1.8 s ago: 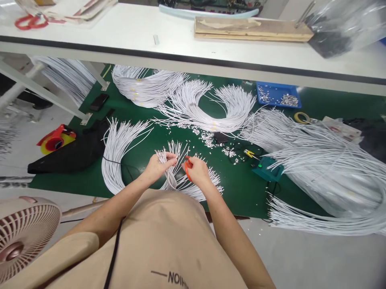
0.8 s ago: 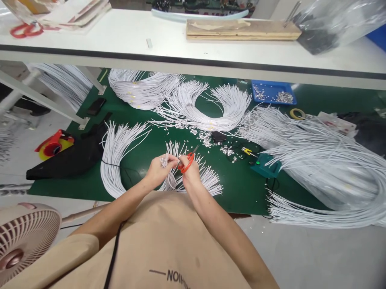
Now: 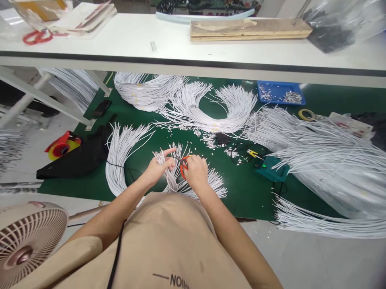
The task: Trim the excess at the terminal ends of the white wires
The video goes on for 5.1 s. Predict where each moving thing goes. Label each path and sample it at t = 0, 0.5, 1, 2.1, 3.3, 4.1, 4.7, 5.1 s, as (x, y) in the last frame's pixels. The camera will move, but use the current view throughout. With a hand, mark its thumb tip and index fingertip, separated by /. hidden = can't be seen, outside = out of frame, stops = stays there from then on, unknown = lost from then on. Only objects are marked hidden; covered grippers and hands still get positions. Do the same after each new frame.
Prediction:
red-handled scissors: (183, 165) (186, 165) (193, 159) (181, 155) (183, 164) (192, 158) (196, 157) (201, 154)
left hand: (174, 159)/(176, 149) (174, 160)/(178, 152) (178, 165)/(178, 153) (177, 164)/(175, 155) (176, 161)/(176, 159) (179, 162)/(178, 160) (178, 162)/(178, 159) (176, 165)/(175, 157)
right hand: (185, 163)/(186, 164) (186, 165)/(189, 168) (182, 155)/(180, 158) (171, 155)/(171, 155) (183, 164)/(186, 167) (181, 156)/(179, 157) (186, 151)/(185, 152) (194, 149)/(192, 146)

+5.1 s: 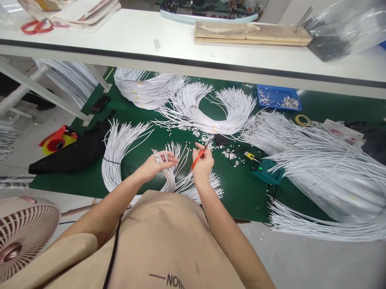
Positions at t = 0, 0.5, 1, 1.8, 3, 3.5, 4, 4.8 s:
red-handled scissors: (200, 154) (183, 158) (188, 159) (181, 165) (180, 165) (184, 166) (188, 160) (188, 159)
right hand: (193, 149)/(192, 146) (176, 156)/(175, 157) (179, 155)/(177, 156) (183, 163)/(185, 166) (182, 165)/(184, 167) (182, 165)/(184, 168) (178, 157)/(178, 158) (178, 155)/(176, 156)

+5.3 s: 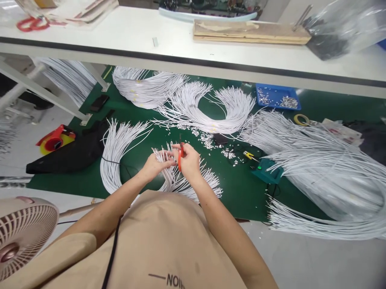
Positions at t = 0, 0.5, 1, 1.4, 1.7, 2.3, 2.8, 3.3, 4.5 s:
red-handled scissors: (180, 155) (187, 154) (181, 159) (180, 161) (179, 162) (181, 163) (187, 156) (187, 159) (180, 152)
right hand: (177, 151)/(174, 149) (175, 151)/(173, 152) (177, 157)/(179, 159) (181, 161)/(183, 163) (179, 163)/(182, 164) (179, 162)/(182, 165) (175, 153)/(174, 154) (177, 155)/(176, 158) (174, 150)/(175, 152)

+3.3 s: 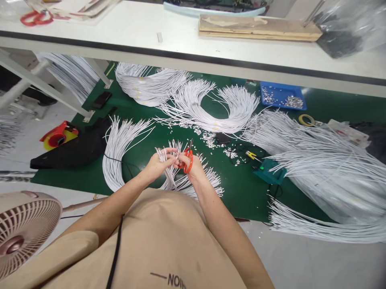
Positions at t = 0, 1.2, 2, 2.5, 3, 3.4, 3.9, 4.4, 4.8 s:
red-handled scissors: (189, 158) (182, 150) (183, 158) (184, 161) (193, 152) (192, 152) (198, 154) (212, 157) (183, 156)
right hand: (179, 154)/(178, 157) (176, 148)/(177, 151) (180, 157)/(183, 159) (185, 159)/(188, 162) (183, 149)/(181, 151) (181, 150)/(180, 151) (188, 148)/(186, 149) (206, 150)/(206, 148) (177, 154)/(177, 156)

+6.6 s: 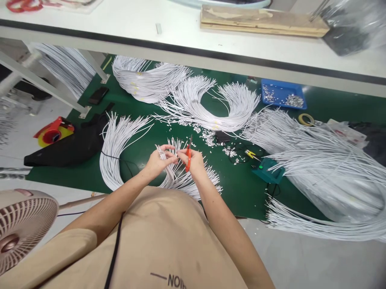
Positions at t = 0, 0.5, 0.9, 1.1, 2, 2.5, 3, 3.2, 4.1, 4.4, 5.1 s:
red-handled scissors: (189, 154) (192, 154) (190, 155) (197, 154) (185, 159) (183, 161) (183, 161) (183, 161) (190, 157) (188, 157) (192, 156)
left hand: (178, 158)/(175, 149) (178, 157)/(177, 148) (177, 156)/(176, 148) (175, 159)/(176, 148) (178, 157)/(176, 153) (177, 156)/(177, 154) (178, 156)/(177, 158) (178, 155)/(177, 160) (178, 158)/(178, 152) stops
right hand: (178, 152)/(177, 153) (182, 149)/(181, 155) (183, 152)/(181, 152) (191, 149)/(189, 149) (180, 156)/(179, 157) (181, 160)/(184, 164) (182, 161)/(186, 165) (183, 162)/(186, 164) (181, 152)/(180, 155) (179, 153)/(179, 153) (192, 155)/(190, 156)

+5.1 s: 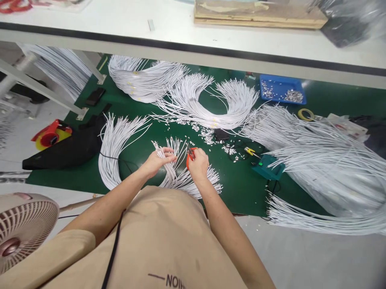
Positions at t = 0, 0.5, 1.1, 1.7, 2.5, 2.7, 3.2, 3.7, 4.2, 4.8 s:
red-handled scissors: (190, 155) (175, 161) (188, 158) (183, 162) (190, 159) (188, 157) (188, 159) (186, 153) (183, 152) (182, 156)
left hand: (175, 157)/(174, 151) (177, 166)/(177, 152) (177, 157)/(175, 152) (177, 157)/(177, 156) (178, 157)/(177, 159) (179, 159)/(177, 159) (178, 159)/(179, 152) (178, 160)/(177, 150) (176, 153)/(172, 149) (177, 154)/(174, 153)
right hand: (190, 154)/(188, 155) (172, 161)/(173, 163) (178, 155)/(176, 156) (182, 161)/(185, 164) (182, 156)/(181, 158) (180, 152)/(178, 154) (179, 154)/(177, 156) (181, 147)/(178, 147) (175, 147)/(175, 151) (181, 156)/(184, 158)

